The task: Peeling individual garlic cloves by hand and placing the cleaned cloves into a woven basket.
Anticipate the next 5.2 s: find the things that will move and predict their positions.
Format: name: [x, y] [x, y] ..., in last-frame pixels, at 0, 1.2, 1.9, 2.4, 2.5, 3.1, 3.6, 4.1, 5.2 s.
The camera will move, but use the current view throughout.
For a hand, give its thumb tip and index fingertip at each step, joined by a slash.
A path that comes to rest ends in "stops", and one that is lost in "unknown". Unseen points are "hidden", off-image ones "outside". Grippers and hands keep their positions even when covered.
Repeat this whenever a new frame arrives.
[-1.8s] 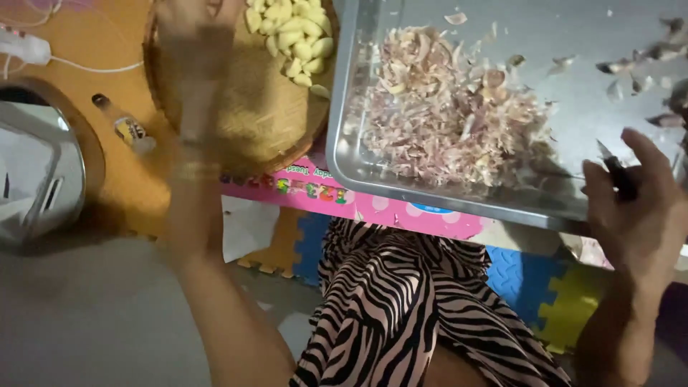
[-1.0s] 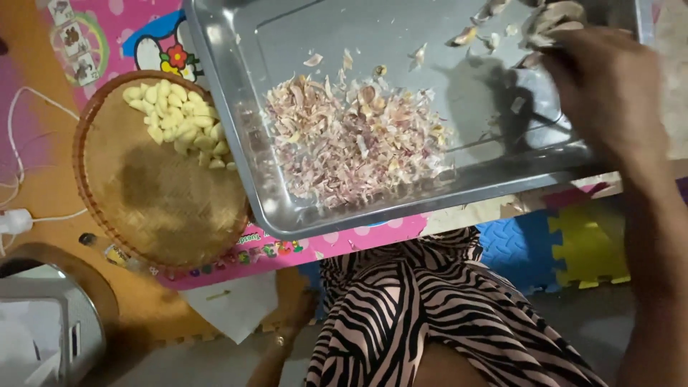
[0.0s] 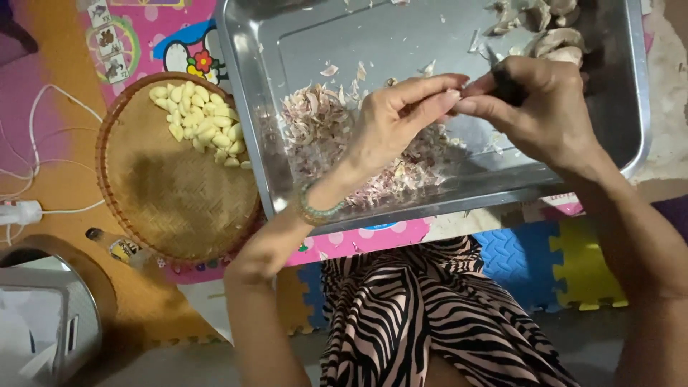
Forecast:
small black-handled knife: [504, 80] [670, 128] [515, 125] [502, 130] [494, 131] [449, 167] [429, 161] [420, 169] [422, 170]
garlic clove: hidden [539, 83] [461, 130] [422, 126] [420, 127] [395, 134] [391, 149] [393, 156] [388, 153]
left hand: [452, 105]/[458, 82] [370, 136]/[362, 106] [458, 142]/[464, 126] [415, 135]/[427, 107] [412, 136]/[423, 108] [391, 155]/[397, 135] [381, 163]/[386, 147] [385, 171]/[387, 156] [375, 156]/[383, 138]
right hand: [459, 108]/[469, 97] [552, 90]/[551, 71] [471, 135]/[475, 122] [460, 139]/[463, 122] [461, 140]/[462, 97] [449, 156]/[418, 138] [434, 174]/[422, 134] [423, 184]/[411, 149] [429, 173]/[420, 153]

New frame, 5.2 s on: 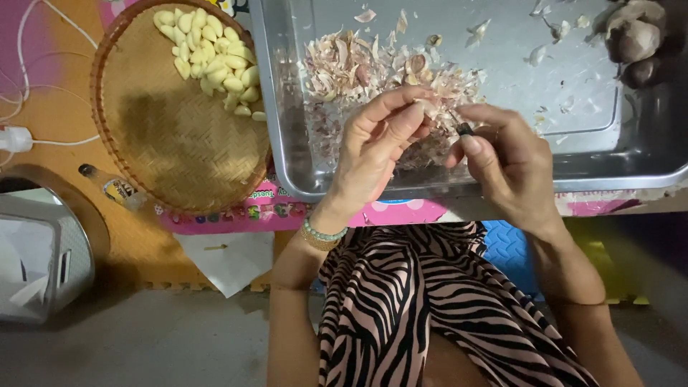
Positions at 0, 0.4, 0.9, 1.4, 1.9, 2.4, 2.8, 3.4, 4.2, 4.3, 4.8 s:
small black-handled knife: [464, 130] [452, 137] [454, 136] [457, 138] [474, 130] [462, 143] [458, 145] [460, 142] [454, 151] [454, 151] [458, 146]
garlic clove: [427, 108] [432, 110] [435, 110] [442, 120] [447, 124] [445, 119] [444, 120] [447, 127] stops
left hand: [414, 108]/[425, 88] [421, 114]/[427, 95] [427, 116]/[428, 101] [436, 128]/[433, 116] [435, 126]/[437, 113] [434, 121]/[435, 108] [438, 130]/[436, 118] [438, 135]/[435, 127] [430, 134]/[428, 125] stops
right hand: [471, 135]/[464, 109] [456, 146]/[445, 114] [459, 145]/[448, 111] [460, 146]/[452, 117] [478, 137]/[468, 109] [463, 152]/[458, 118] [460, 149]/[455, 121] [460, 150]/[459, 121] [453, 156]/[451, 127] [452, 156]/[450, 126] [457, 152]/[457, 123]

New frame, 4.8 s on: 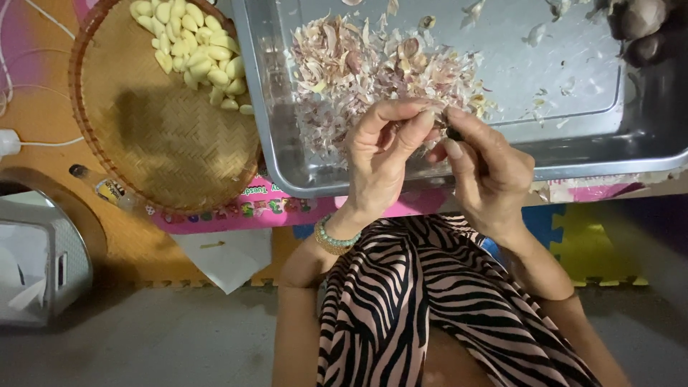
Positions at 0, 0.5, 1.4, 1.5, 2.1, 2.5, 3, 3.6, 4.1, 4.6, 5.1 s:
small black-handled knife: [453, 133] [459, 129] [456, 143] [456, 143] [452, 147] [449, 141] [457, 135] [451, 134] [455, 134] [456, 129] [471, 118]
garlic clove: [437, 113] [439, 118] [440, 118] [440, 118] [437, 113] [435, 110] [434, 108] [433, 106] [435, 108] [433, 115] [434, 127]
left hand: [426, 121]/[423, 108] [424, 118]/[426, 107] [423, 129]/[431, 100] [423, 130]/[430, 102] [418, 126]/[428, 100] [420, 125]/[425, 96] [416, 123]/[421, 95] [424, 122]/[421, 101] [425, 125]/[420, 102] [423, 128]/[422, 104] [419, 134]/[425, 109]
right hand: [452, 139]/[450, 109] [460, 135]/[452, 110] [460, 159]/[454, 127] [459, 162]/[453, 129] [459, 150]/[445, 125] [459, 143]/[443, 116] [458, 150]/[454, 106] [457, 143]/[446, 111] [455, 146]/[451, 108] [460, 144]/[452, 109] [474, 139]/[468, 96]

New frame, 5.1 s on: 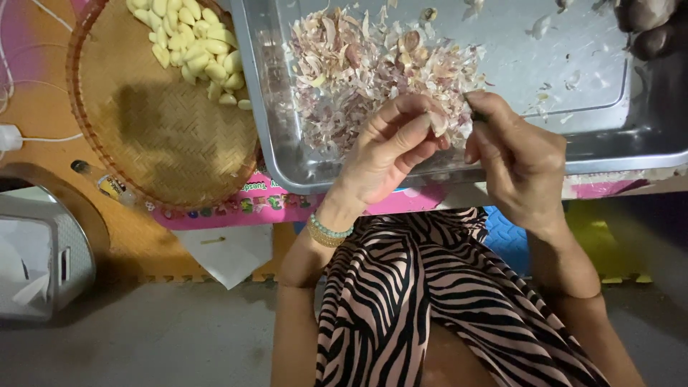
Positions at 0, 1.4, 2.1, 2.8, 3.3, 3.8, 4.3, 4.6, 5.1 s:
small black-handled knife: [476, 114] [453, 129] [454, 125] [467, 123] [467, 125] [468, 127] [501, 97] [484, 125] [458, 138]
garlic clove: [437, 123] [437, 105] [435, 104] [443, 117] [445, 129] [446, 130] [447, 147] [438, 121] [440, 119]
left hand: [422, 130]/[429, 104] [424, 121]/[426, 95] [424, 122]/[420, 98] [425, 131]/[430, 105] [425, 134]/[434, 112] [433, 142]/[446, 106] [436, 160]/[447, 112] [424, 132]/[430, 105] [422, 129]/[425, 105]
right hand: [479, 135]/[473, 91] [458, 145]/[449, 105] [458, 135]/[451, 102] [472, 142]/[463, 101] [478, 152]/[463, 102] [477, 144]/[464, 107] [506, 112]/[497, 72] [482, 137]/[506, 117] [456, 154]/[456, 114]

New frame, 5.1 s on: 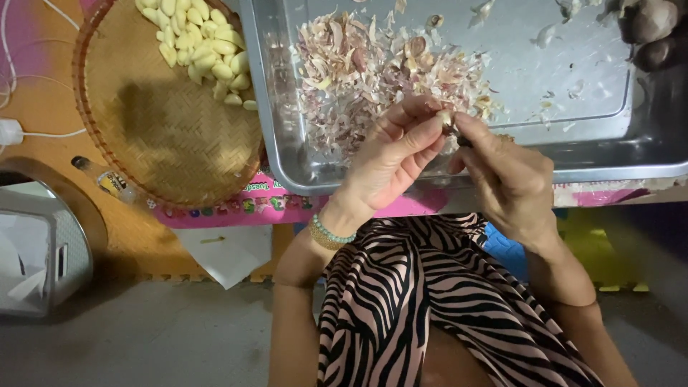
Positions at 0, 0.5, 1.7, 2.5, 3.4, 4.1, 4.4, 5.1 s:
small black-handled knife: [462, 139] [459, 137] [492, 118] [512, 106] [465, 140] [465, 139] [463, 140] [475, 130]
garlic clove: [445, 119] [446, 117] [461, 135] [450, 129] [449, 116] [449, 117] [450, 118] [459, 132]
left hand: [427, 130]/[430, 105] [431, 130]/[431, 104] [449, 154]/[455, 113] [439, 142]/[448, 110] [430, 131]/[442, 94] [435, 132]/[439, 105] [433, 133]/[439, 110] [448, 135]/[450, 115]
right hand: [460, 155]/[461, 115] [465, 149]/[456, 117] [500, 133]/[488, 97] [511, 120]/[522, 64] [465, 157]/[462, 116] [470, 158]/[463, 119] [467, 157]/[460, 119] [486, 131]/[469, 114]

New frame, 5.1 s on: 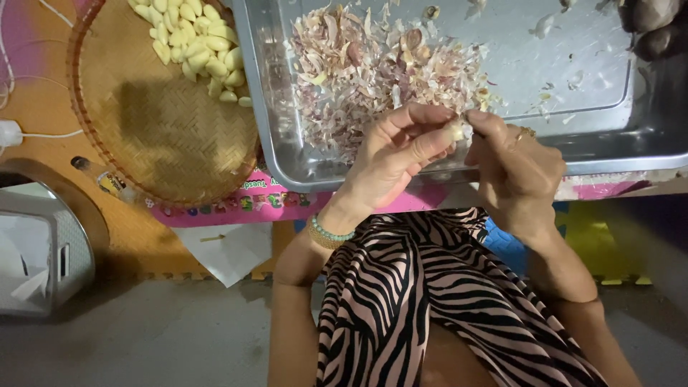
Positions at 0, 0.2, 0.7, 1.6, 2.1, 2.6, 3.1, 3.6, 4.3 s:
small black-handled knife: [473, 129] [486, 122] [481, 138] [458, 143] [456, 142] [464, 142] [489, 139] [461, 155] [458, 138]
garlic clove: [457, 131] [457, 141] [443, 129] [441, 123] [442, 123] [445, 127] [439, 152] [440, 133] [434, 123]
left hand: [446, 134]/[448, 115] [443, 156]/[450, 127] [430, 144]/[438, 105] [433, 143]/[439, 106] [435, 142]/[439, 106] [444, 138]/[443, 112] [431, 168]/[444, 134] [432, 152]/[434, 109] [430, 134]/[434, 105]
right hand: [484, 130]/[467, 113] [495, 132]/[482, 102] [483, 150]/[499, 134] [459, 160]/[456, 124] [458, 158]/[455, 123] [465, 147]/[457, 123] [488, 152]/[486, 122] [458, 170]/[462, 118] [460, 148]/[444, 119]

